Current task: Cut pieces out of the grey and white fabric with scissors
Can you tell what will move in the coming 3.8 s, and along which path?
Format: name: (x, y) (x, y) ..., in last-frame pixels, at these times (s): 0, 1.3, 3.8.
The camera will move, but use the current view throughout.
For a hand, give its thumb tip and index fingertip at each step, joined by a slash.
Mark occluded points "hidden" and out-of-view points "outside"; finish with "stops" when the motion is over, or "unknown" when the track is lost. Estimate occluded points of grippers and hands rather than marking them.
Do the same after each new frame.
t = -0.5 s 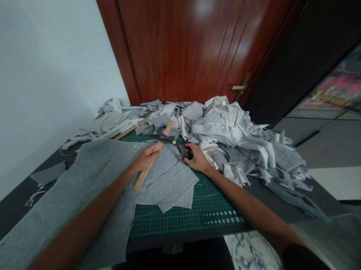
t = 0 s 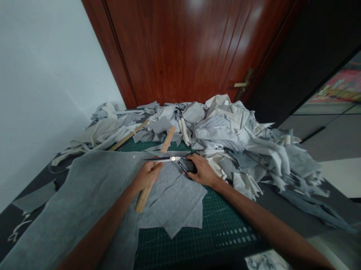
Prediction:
wooden ruler: (156, 169) (161, 165) (156, 158)
black scissors: (176, 160) (182, 153) (177, 159)
left hand: (165, 164)/(157, 174) (168, 163)/(170, 159) (163, 156)/(162, 152)

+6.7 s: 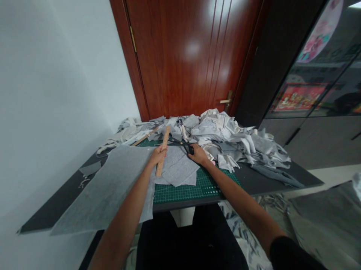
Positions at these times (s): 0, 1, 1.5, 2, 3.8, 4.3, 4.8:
wooden ruler: (163, 150) (170, 146) (169, 147) (174, 147) hidden hidden (292, 152)
black scissors: (184, 144) (186, 153) (186, 154) (182, 155) stops
left hand: (168, 149)/(168, 147) (175, 146)/(173, 142) (175, 147)/(175, 144) (174, 146)/(176, 143) (172, 149)/(177, 145) stops
right hand: (189, 154)/(189, 146) (188, 157)/(190, 156) (187, 158)/(184, 153) (193, 139)/(187, 142) unknown

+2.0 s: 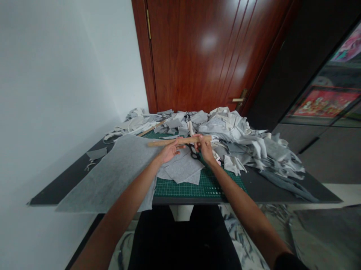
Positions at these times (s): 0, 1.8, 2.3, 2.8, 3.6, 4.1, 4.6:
wooden ruler: (180, 141) hidden hidden (315, 162) (179, 140) stops
left hand: (179, 140)/(182, 138) (177, 143)/(183, 139) (178, 144)/(183, 140) (177, 144)/(183, 140) (175, 141)/(177, 136) (170, 136)/(173, 136) (174, 139)/(176, 138)

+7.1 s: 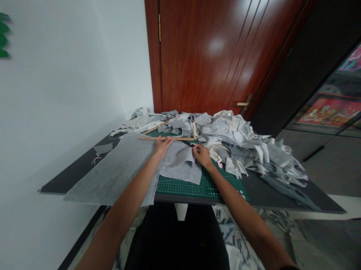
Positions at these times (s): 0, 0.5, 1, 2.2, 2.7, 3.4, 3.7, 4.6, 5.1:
wooden ruler: (167, 139) (167, 141) (168, 143) (168, 143) (168, 143) (171, 145) (172, 146) (161, 145) (161, 145)
small grey fabric piece: (182, 157) (192, 157) (195, 149) (190, 152) (219, 130) (206, 142) (194, 144) (194, 148) (194, 148)
left hand: (168, 136)/(162, 133) (165, 135)/(164, 134) (184, 148)/(183, 142) (181, 144)/(184, 140) (179, 142)/(182, 135) (174, 152)/(182, 148) (175, 151)/(181, 148) (176, 149)/(178, 148) (174, 150)/(177, 148)
right hand: (193, 148)/(192, 150) (200, 144)/(198, 148) (203, 141)/(198, 144) (193, 152)/(191, 152) (217, 138)/(219, 141) (202, 142)/(202, 148) (198, 145)/(192, 149) (218, 163)/(216, 162) (217, 166)/(214, 162)

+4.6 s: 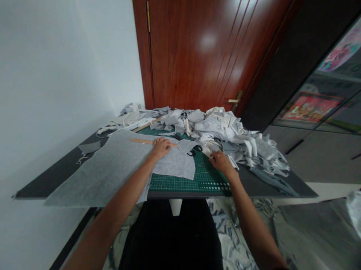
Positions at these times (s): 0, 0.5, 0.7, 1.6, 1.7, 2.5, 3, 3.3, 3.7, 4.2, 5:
pink tailor's chalk: hidden (210, 160) (205, 161) (169, 151) (169, 152) (163, 154) (162, 155) (162, 155) (165, 155) (168, 157) (177, 157)
right hand: (210, 159)/(209, 158) (210, 162)/(206, 159) (202, 158)/(202, 157) (168, 152)/(169, 153) (168, 154)/(169, 153) (162, 156)/(162, 156) (161, 156)/(160, 156) (161, 157)/(160, 157) (164, 157)/(162, 157) (167, 157)/(165, 158) (175, 158)/(173, 159)

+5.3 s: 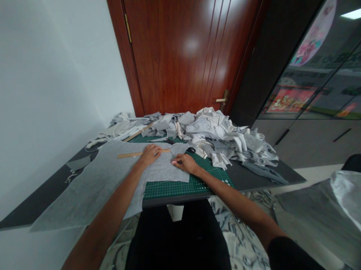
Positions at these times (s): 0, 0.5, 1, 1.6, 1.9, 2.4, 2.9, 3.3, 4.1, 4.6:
wooden ruler: (143, 154) (144, 154) (143, 154) (144, 153) (142, 158) (134, 168) (137, 179) (135, 177) (127, 187) (155, 193)
pink tailor's chalk: (174, 162) (182, 163) (189, 164) (196, 163) (182, 172) (180, 173) (181, 174) (187, 172) (186, 173) (190, 170)
left hand: (160, 152)/(161, 151) (160, 152)/(161, 151) (160, 152)/(161, 151) (157, 153)/(157, 151) (155, 154)/(153, 148) (138, 167)/(137, 168) (141, 175)/(137, 179) (138, 176)/(136, 178) (136, 171)/(130, 178) (158, 174)/(150, 183)
right hand: (173, 163)/(171, 164) (180, 164)/(179, 165) (187, 164)/(186, 165) (194, 163)/(193, 165) (181, 172)/(180, 174) (179, 173)/(177, 175) (180, 173)/(178, 175) (185, 173)/(184, 175) (186, 173)/(184, 175) (190, 171)/(188, 172)

